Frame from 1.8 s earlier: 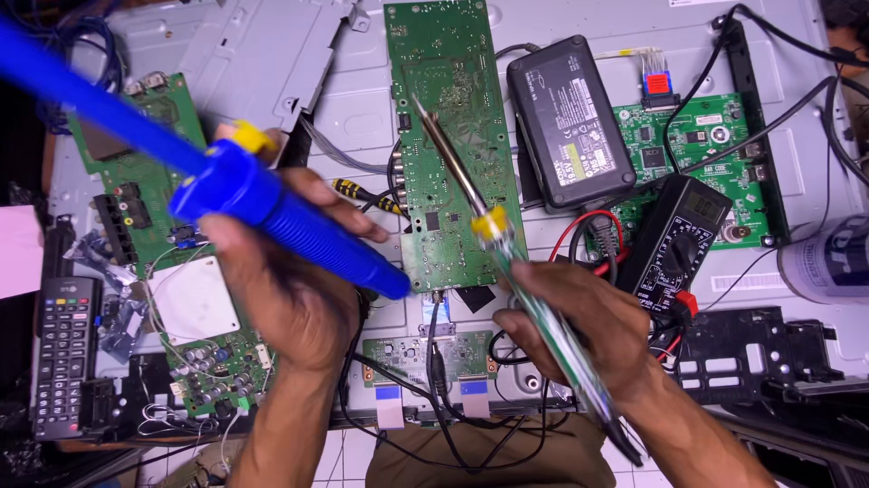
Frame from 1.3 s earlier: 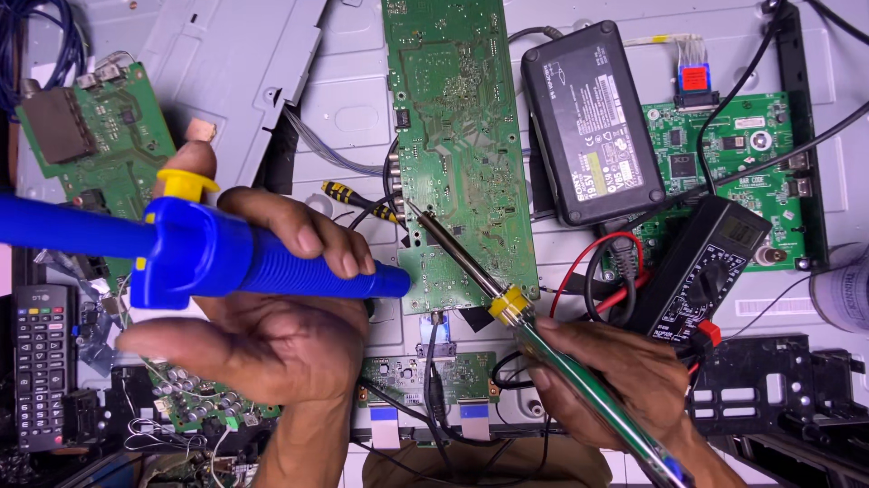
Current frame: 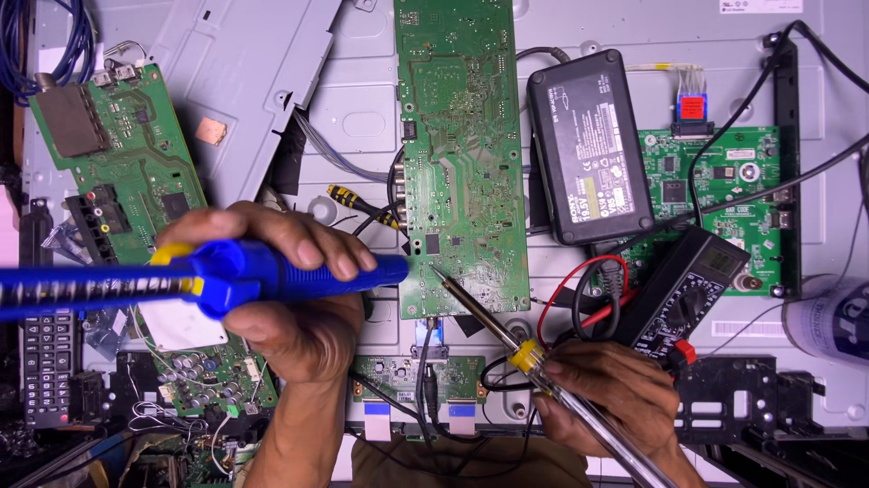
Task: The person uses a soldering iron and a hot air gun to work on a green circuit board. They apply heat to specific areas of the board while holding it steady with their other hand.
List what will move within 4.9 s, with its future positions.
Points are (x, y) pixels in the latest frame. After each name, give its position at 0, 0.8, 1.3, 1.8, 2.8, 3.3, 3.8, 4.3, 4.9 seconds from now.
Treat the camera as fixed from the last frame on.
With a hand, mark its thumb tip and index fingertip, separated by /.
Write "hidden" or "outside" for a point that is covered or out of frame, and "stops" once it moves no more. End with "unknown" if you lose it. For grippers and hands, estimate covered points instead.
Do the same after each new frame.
blue desoldering pump with yellow cap: (231, 278) (273, 248) (263, 249) (250, 260) (231, 266) (159, 329) (124, 375) (174, 336) (139, 297)
soldering iron with yellow collar: (540, 370) (521, 352) (533, 340) (554, 307) (556, 307) (520, 303) (501, 280) (493, 263) (488, 238)
long green circuit board: (462, 156) (462, 156) (462, 156) (462, 156) (462, 156) (462, 156) (462, 156) (452, 151) (430, 149)
left hand: (240, 318)/(229, 234) (190, 307)/(295, 188) (193, 323)/(262, 207) (186, 341)/(262, 213) (165, 348)/(249, 211) (95, 439)/(168, 260) outside/(127, 306) (131, 423)/(174, 273) (87, 403)/(90, 238)
right hand: (540, 397)/(551, 365) (517, 380)/(529, 354) (536, 373)/(538, 343) (563, 324)/(564, 301) (562, 325)/(560, 303) (536, 335)/(542, 300) (507, 309)/(520, 273) (498, 287)/(511, 256) (497, 275)/(502, 234)

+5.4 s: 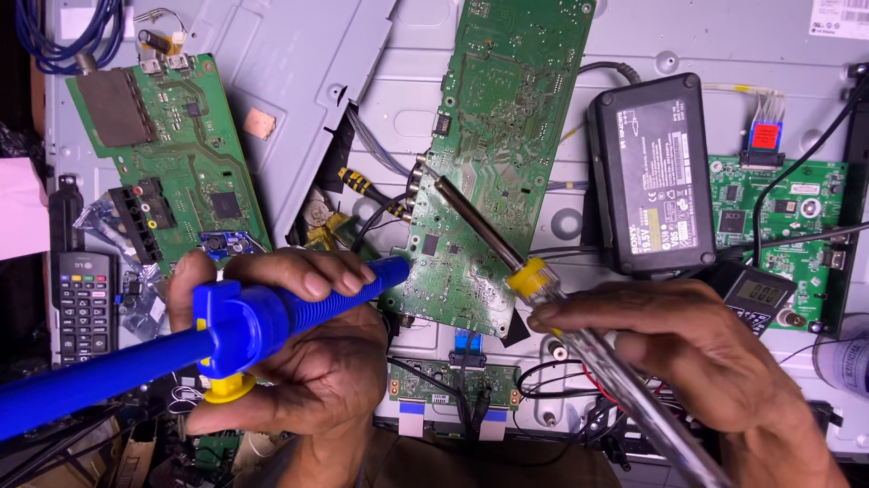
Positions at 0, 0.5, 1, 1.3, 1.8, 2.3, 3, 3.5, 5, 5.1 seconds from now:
blue desoldering pump with yellow cap: (234, 329) (238, 331) (239, 328) (240, 327) (244, 323) (245, 317) (242, 318) (241, 323) (247, 345) (246, 345)
soldering iron with yellow collar: (546, 297) (546, 269) (550, 274) (560, 279) (553, 276) (553, 276) (557, 282) (565, 288) (553, 275) (553, 275)
left hand: (201, 438)/(189, 267) (211, 444)/(190, 272) (205, 440)/(195, 266) (206, 441)/(199, 265) (211, 435)/(198, 263) (211, 426)/(203, 254) (205, 427)/(203, 247) (207, 427)/(202, 254) (238, 448)/(200, 292) (236, 450)/(198, 292)
right hand: (619, 340)/(550, 322) (602, 319)/(560, 254) (546, 299)/(569, 271) (554, 298)/(575, 271) (543, 298)/(572, 273) (548, 290)/(582, 281) (538, 295)/(578, 281) (542, 303)/(585, 290) (534, 287)/(589, 292) (533, 288)/(588, 293)

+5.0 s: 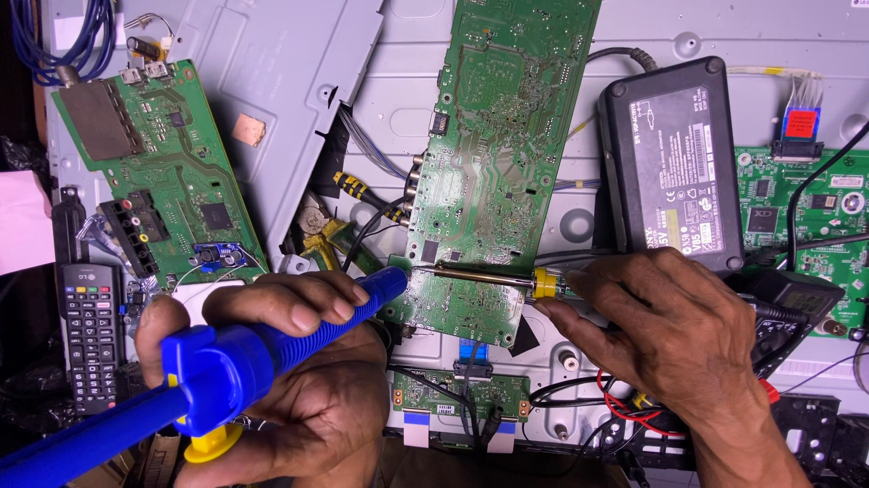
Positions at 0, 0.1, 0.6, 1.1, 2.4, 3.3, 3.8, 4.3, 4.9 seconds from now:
blue desoldering pump with yellow cap: (215, 377) (213, 377) (210, 379) (211, 378) (214, 372) (229, 362) (226, 379) (220, 373) (202, 372)
soldering iron with yellow collar: (557, 285) (556, 284) (555, 284) (554, 286) (555, 288) (560, 301) (564, 314) (563, 303) (557, 290)
left hand: outside/(165, 320) outside/(163, 321) outside/(154, 325) outside/(154, 322) outside/(160, 315) (206, 478)/(218, 287) outside/(202, 277) outside/(183, 292) outside/(153, 296)
right hand: (536, 297)/(596, 303) (535, 299)/(595, 304) (534, 299)/(595, 303) (535, 302)/(595, 305) (535, 304)/(587, 302) (537, 324)/(598, 321) (544, 334)/(597, 326) (541, 318)/(587, 312) (538, 309)/(598, 313)

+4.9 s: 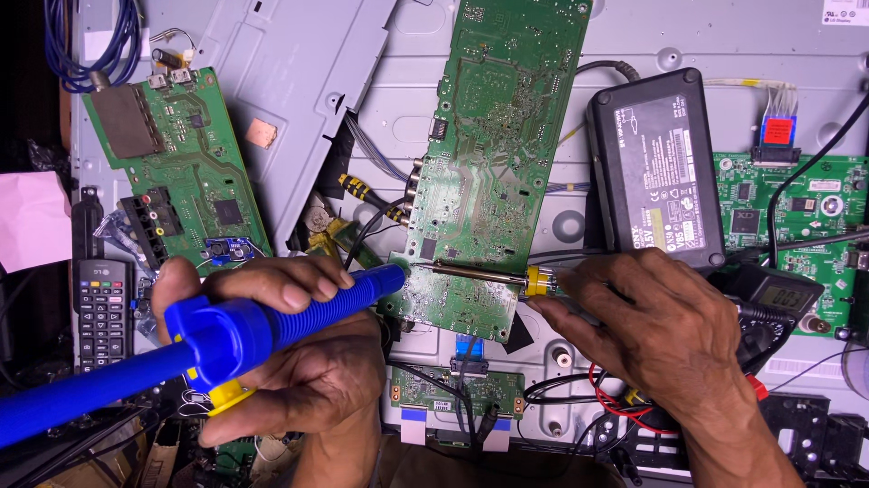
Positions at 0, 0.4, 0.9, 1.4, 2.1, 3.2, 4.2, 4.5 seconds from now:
blue desoldering pump with yellow cap: (217, 340) (215, 343) (215, 344) (217, 345) (216, 344) (218, 342) (234, 330) (244, 326)
left hand: (220, 451)/(175, 272) (223, 450)/(171, 278) (221, 449)/(173, 277) (223, 451)/(173, 278) (225, 450)/(174, 278) (225, 448)/(171, 275) (233, 434)/(186, 262) (247, 428)/(200, 253)

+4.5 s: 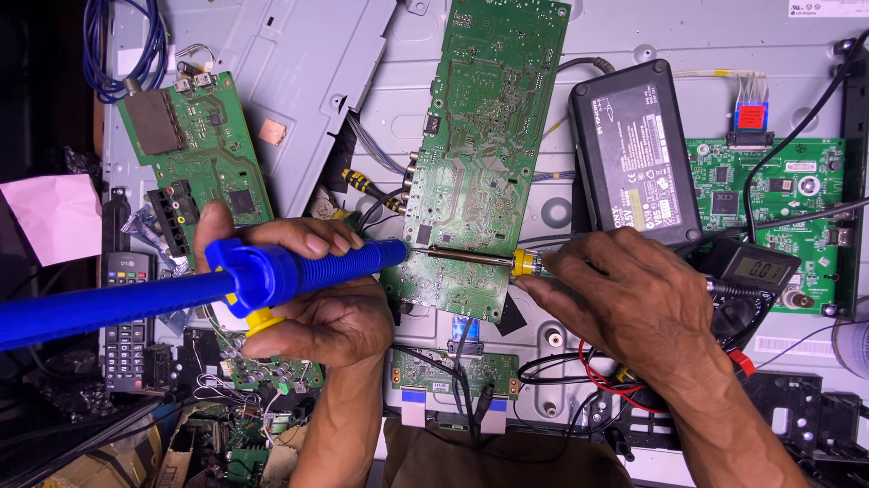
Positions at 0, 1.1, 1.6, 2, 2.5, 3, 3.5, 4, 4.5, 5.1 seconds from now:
blue desoldering pump with yellow cap: (251, 277) (337, 216) (371, 225) (418, 235) (402, 241) (346, 256) (356, 267) (337, 249) (332, 243) (331, 245)
soldering iron with yellow collar: (534, 264) (562, 236) (611, 234) (627, 232) (687, 233) (687, 248) (685, 269) (645, 233) (607, 233) (631, 217)
long green circuit board: (482, 159) (482, 159) (487, 159) (498, 178) (498, 169) (500, 97) (514, 104) (471, 78) (459, 70) (492, 82)
left hand: (252, 356)/(215, 218) (379, 225)/(340, 209) (409, 252)/(376, 225) (451, 275)/(422, 242) (448, 287)/(418, 235) (431, 297)/(377, 242) (440, 310)/(386, 245) (420, 279)/(360, 227) (410, 273)/(347, 220) (410, 278)/(351, 222)
right hand: (517, 282)/(565, 276) (547, 254)/(572, 218) (610, 257)/(617, 216) (632, 262)/(628, 217) (712, 267)/(684, 226) (643, 278)/(675, 243) (614, 280)/(650, 232) (635, 281)/(719, 228) (636, 297)/(679, 263) (620, 305)/(683, 231)

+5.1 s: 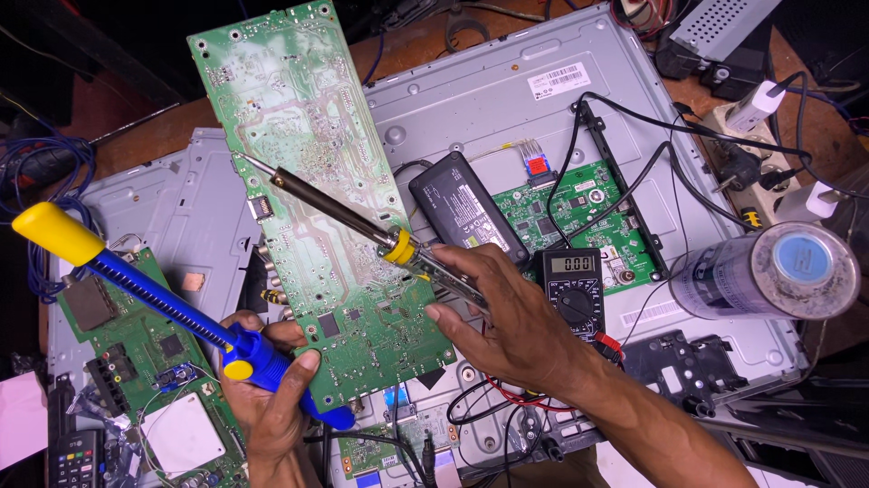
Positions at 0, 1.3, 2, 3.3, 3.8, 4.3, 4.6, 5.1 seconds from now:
blue desoldering pump with yellow cap: (238, 348) (251, 363) (246, 374) (356, 371) (395, 396) (431, 377) (431, 373) (264, 381)
soldering iron with yellow collar: (409, 253) (433, 258) (425, 261) (453, 225) (408, 242) (339, 293) (348, 287) (426, 214)
long green circuit board: (323, 201) (337, 207) (334, 212) (339, 269) stops
left hand: (311, 356)/(254, 326) (323, 370)/(272, 338) (317, 380)/(267, 346) (362, 397)/(349, 357) (379, 399)/(387, 373) (415, 402)/(418, 324) (421, 394)/(420, 329) (317, 383)/(288, 376)
right hand: (433, 313)/(439, 252) (445, 297)/(446, 250) (439, 297)/(438, 249) (469, 261)/(473, 213) (431, 287)/(417, 241) (363, 332)/(351, 282) (371, 324)/(359, 278) (433, 257)/(436, 221)

